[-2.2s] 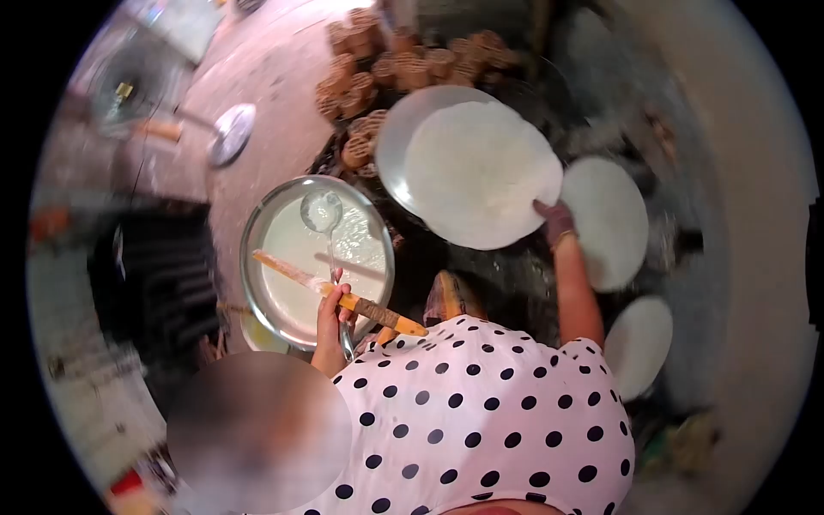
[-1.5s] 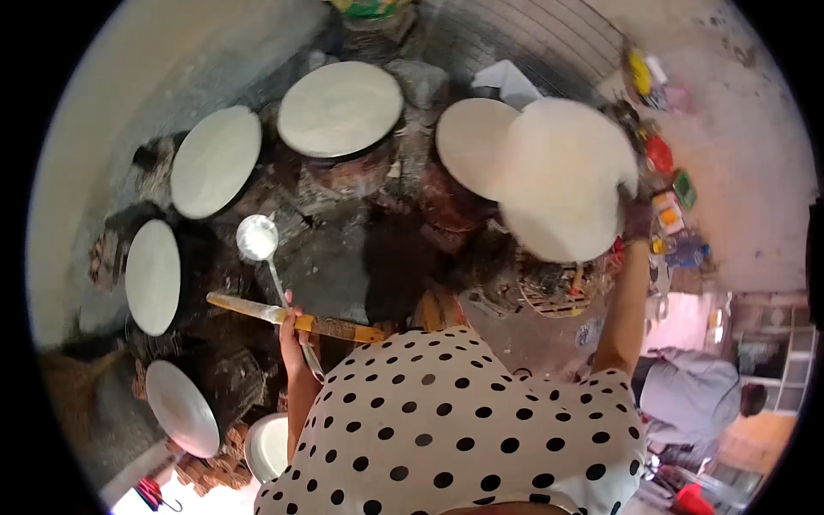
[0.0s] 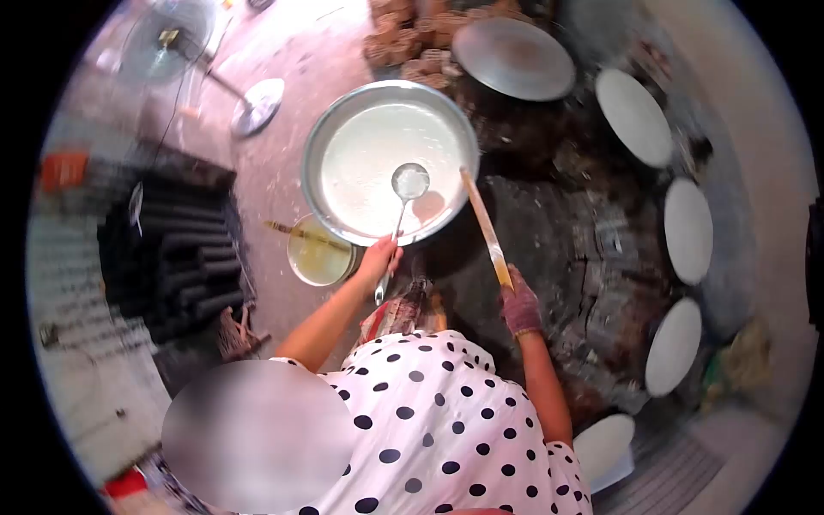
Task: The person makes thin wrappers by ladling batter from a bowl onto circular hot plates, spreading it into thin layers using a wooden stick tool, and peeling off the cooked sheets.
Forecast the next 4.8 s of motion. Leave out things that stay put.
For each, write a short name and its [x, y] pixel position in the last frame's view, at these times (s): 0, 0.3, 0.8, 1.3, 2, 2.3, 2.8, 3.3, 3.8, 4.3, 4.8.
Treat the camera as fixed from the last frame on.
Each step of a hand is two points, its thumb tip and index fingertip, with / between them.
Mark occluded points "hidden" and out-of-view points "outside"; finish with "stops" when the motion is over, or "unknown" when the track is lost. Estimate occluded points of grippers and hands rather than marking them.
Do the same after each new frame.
metal ladle: [400, 215] [390, 163] [411, 172] outside [404, 139] [377, 146] [382, 127] [495, 31] [548, 38] [528, 30] outside
flat wooden spreading stick: [489, 234] [447, 175] [442, 198] [447, 21] [447, 103] [407, 105] [409, 94] [575, 76] [593, 63] [559, 57] [565, 53]
left hand: [397, 242]/[405, 245] [386, 179]/[389, 181] [411, 177]/[417, 179] [361, 12]/[366, 5] [420, 158]/[417, 143] [396, 164]/[404, 162] [396, 129]/[397, 124] [498, 45]/[502, 45] [551, 48]/[550, 51] [520, 40]/[518, 26] outside
right hand: [507, 290]/[512, 274] [469, 195]/[474, 191] [459, 219]/[458, 207] [500, 73]/[492, 50] [531, 123]/[515, 102] [491, 128]/[472, 110] [484, 112]/[466, 98] [610, 120]/[611, 107] [616, 98]/[617, 87] [573, 89]/[575, 87] [562, 78]/[563, 78]

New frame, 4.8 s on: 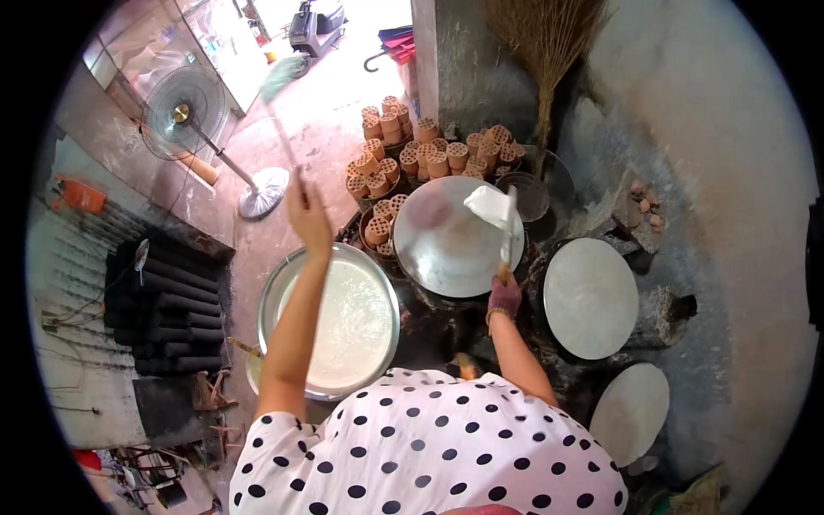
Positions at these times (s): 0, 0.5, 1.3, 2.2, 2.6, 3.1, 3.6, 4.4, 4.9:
metal ladle: [286, 139] [115, 300] [285, 346] [311, 347] [318, 346] [341, 350] [351, 359] [321, 378] [320, 371]
flat wooden spreading stick: [507, 238] [513, 239] [463, 220] [459, 233] [455, 235] [471, 221] [465, 256] [430, 282] [471, 298]
left hand: [312, 183]/[300, 169] [127, 295]/[138, 287] [294, 349]/[307, 361] [320, 352]/[332, 365] [328, 353]/[339, 365] [352, 359]/[364, 367] [359, 368]/[360, 362] [325, 393]/[330, 386] [322, 388]/[329, 380]
right hand: [493, 275]/[500, 268] [501, 274]/[510, 266] [480, 254]/[485, 244] [492, 258]/[493, 242] [494, 258]/[490, 244] [497, 239]/[494, 223] [504, 264]/[496, 250] [417, 303]/[415, 311] [465, 321]/[460, 330]

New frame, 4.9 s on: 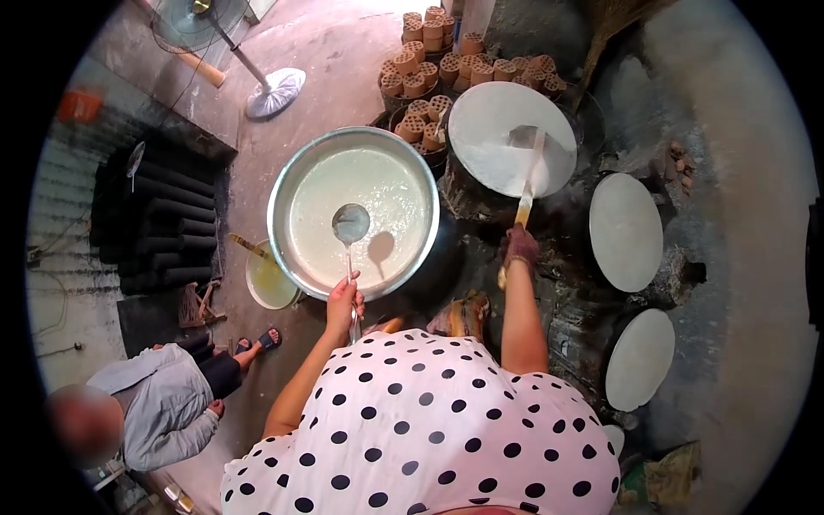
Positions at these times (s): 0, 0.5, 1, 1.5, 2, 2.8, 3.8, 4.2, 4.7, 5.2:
metal ladle: [350, 261] [386, 240] [429, 226] [440, 220] [432, 219] [471, 189] [458, 197] [436, 242] [417, 208] [487, 141]
flat wooden spreading stick: [527, 200] [547, 202] [568, 188] [567, 161] [563, 171] [540, 178] [544, 168] [520, 218] [529, 202] [533, 201]
left hand: [352, 282]/[358, 273] [390, 260]/[395, 252] [433, 244]/[435, 238] [442, 238]/[444, 230] [434, 238]/[436, 231] [471, 201]/[474, 207] [455, 206]/[462, 205] [426, 257]/[439, 256] [409, 224]/[422, 225] [494, 147]/[493, 154]
right hand: [517, 222]/[509, 232] [548, 232]/[542, 243] [571, 213]/[566, 222] [571, 183]/[565, 191] [568, 189]/[564, 184] [549, 209]/[546, 200] [546, 205]/[550, 194] [517, 260]/[528, 243] [533, 247]/[547, 234] [544, 248]/[553, 231]

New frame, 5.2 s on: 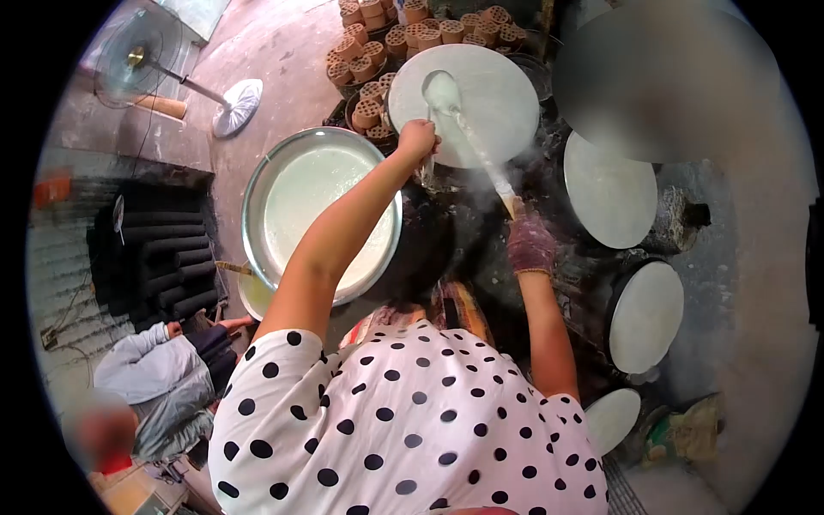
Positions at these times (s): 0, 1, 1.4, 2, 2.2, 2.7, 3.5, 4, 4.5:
metal ladle: [430, 118] [543, 342] [591, 369] [615, 357] [629, 352] [617, 328] [613, 348] [570, 443] [510, 504]
flat wooden spreading stick: [492, 174] [541, 379] [587, 391] [675, 371] [681, 346] [687, 344] [631, 398] outside outside
thin round white wrapper: [646, 317] [646, 317] [646, 317] [646, 317] [646, 317] [644, 317] [623, 352] outside outside
left hand: [438, 124]/[439, 130] [523, 343]/[536, 345] [581, 368]/[586, 372] [603, 369]/[603, 363] [617, 367]/[615, 359] [607, 344]/[607, 337] [606, 354]/[609, 348] [570, 442]/[567, 438] [506, 506]/[505, 500]
right hand: [513, 223]/[521, 203] [507, 407]/[513, 407] [552, 402]/[545, 401] [653, 377]/[645, 378] [664, 358]/[655, 363] [667, 350]/[664, 355] [612, 390]/[604, 389] outside outside

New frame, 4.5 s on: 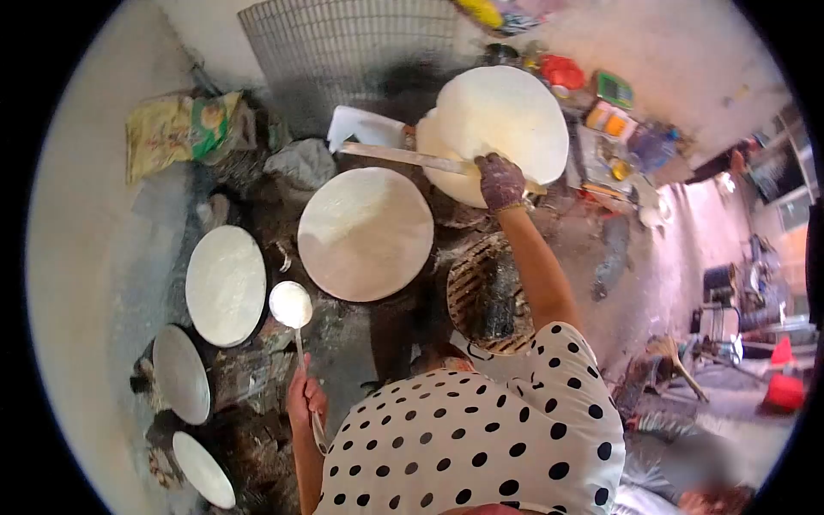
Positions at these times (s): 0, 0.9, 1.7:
metal ladle: [300, 350] [327, 439] outside
flat wooden spreading stick: [435, 162] [326, 320] outside
thin round white wrapper: [492, 133] [495, 196] hidden
left hand: [298, 373]/[307, 357] [337, 464]/[334, 446] outside
right hand: [486, 170]/[479, 160] [376, 331]/[373, 322] outside

